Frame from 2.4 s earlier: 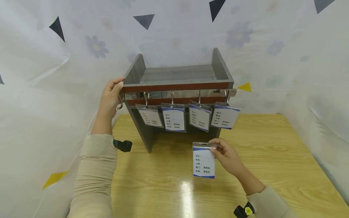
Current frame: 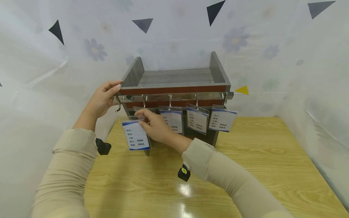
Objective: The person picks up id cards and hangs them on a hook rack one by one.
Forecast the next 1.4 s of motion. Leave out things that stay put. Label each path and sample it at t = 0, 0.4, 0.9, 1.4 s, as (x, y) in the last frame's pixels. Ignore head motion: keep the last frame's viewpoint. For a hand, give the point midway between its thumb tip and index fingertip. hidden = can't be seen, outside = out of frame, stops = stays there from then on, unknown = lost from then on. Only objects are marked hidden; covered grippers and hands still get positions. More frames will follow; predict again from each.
blue and white ID card in clear holder: (136, 134) (129, 132) (123, 128) (123, 128)
right hand: (138, 118) (129, 116) (122, 113) (121, 111)

